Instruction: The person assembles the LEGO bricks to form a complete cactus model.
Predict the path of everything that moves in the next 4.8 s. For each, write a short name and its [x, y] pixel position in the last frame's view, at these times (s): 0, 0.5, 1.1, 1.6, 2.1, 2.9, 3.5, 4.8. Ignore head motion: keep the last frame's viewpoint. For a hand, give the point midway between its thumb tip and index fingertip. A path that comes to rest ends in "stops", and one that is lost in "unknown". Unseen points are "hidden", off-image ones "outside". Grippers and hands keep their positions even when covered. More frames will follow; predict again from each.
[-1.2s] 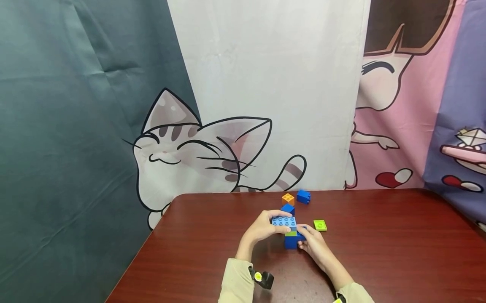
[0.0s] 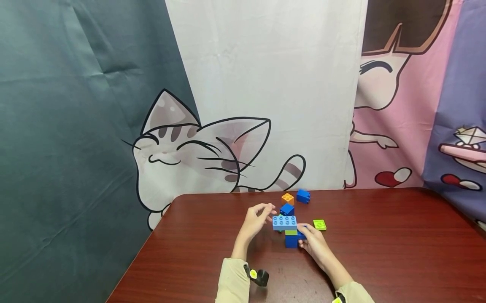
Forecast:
left hand: [273, 209] [272, 209] [274, 216] [276, 223] [276, 227] [279, 229] [280, 230] [283, 214]

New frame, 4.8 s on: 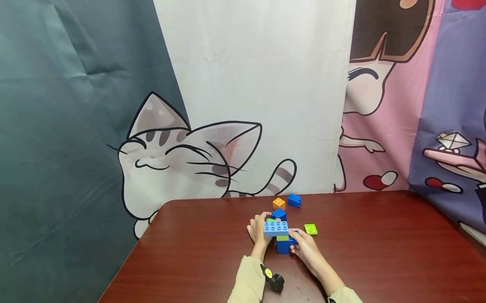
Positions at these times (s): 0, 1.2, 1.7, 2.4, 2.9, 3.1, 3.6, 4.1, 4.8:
small dark blue square brick: [279, 215] [274, 212] [269, 208] [260, 211] [261, 201] [267, 207] [268, 213] [267, 216] [264, 217]
left hand: [275, 219] [271, 213] [266, 210] [257, 207] [259, 198] [266, 202] [269, 209] [269, 213] [268, 216]

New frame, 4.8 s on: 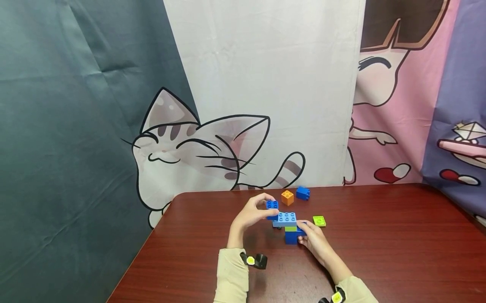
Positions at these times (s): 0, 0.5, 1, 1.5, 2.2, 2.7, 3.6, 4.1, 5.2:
right hand: [297, 224] [297, 224] [298, 224] [298, 224] [297, 224] [297, 223] [298, 223] [297, 223] [319, 215]

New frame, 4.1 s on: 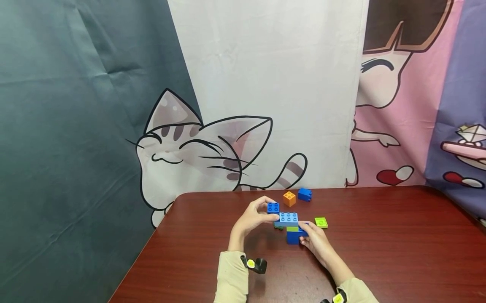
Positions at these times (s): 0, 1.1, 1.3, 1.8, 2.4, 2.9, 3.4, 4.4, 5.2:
flat lime green square plate: [321, 222] [321, 222] [321, 222] [321, 222] [323, 223] [324, 224] [320, 221] [312, 225] [309, 225]
right hand: [299, 224] [321, 216] [326, 217] [324, 221] [321, 226] [323, 225] [321, 222] [310, 221] [310, 225]

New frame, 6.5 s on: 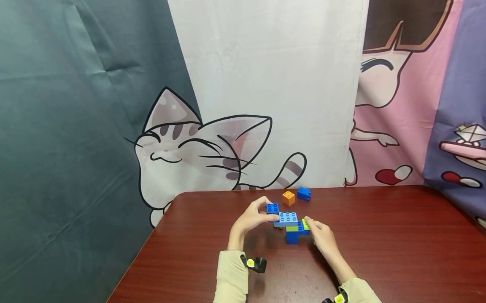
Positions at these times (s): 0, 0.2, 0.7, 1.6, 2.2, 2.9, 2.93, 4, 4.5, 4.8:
partly built blue and green LEGO cactus: [292, 228] [291, 229] [292, 228] [292, 229] [292, 229] [290, 230] [290, 230] [275, 234] [271, 233] [271, 233]
small dark blue square brick: [273, 210] [272, 210] [273, 210] [273, 210] [272, 210] [271, 210] [271, 210] [255, 214] stops
flat lime green square plate: [306, 224] [306, 224] [307, 224] [307, 225] [307, 225] [306, 226] [306, 226] [293, 232] [289, 231] [289, 231]
left hand: [275, 215] [275, 214] [275, 215] [275, 214] [276, 215] [275, 214] [275, 214] [260, 218] [256, 218] [255, 218]
right hand: [309, 227] [308, 225] [308, 219] [306, 221] [308, 221] [304, 223] [304, 223] [298, 228] [286, 221] [282, 218]

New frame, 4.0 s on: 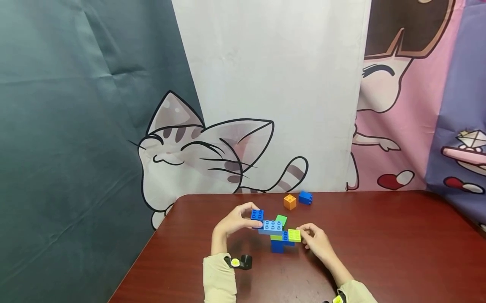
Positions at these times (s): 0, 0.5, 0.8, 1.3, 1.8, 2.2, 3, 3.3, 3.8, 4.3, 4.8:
partly built blue and green LEGO cactus: [276, 237] [273, 236] [272, 236] [272, 236] [272, 236] [272, 236] [272, 236] [272, 232] [273, 229] stops
flat lime green square plate: [294, 236] [291, 234] [290, 234] [290, 234] [290, 233] [289, 233] [290, 234] [290, 229] [289, 225] stops
green square brick: [281, 221] [281, 221] [281, 221] [281, 220] [282, 220] [282, 220] [285, 219] [289, 216] [300, 214] [299, 215] [294, 218]
right hand: [299, 231] [288, 224] [283, 221] [281, 222] [283, 221] [285, 221] [291, 216] [296, 211] [304, 209] [303, 210] [298, 213]

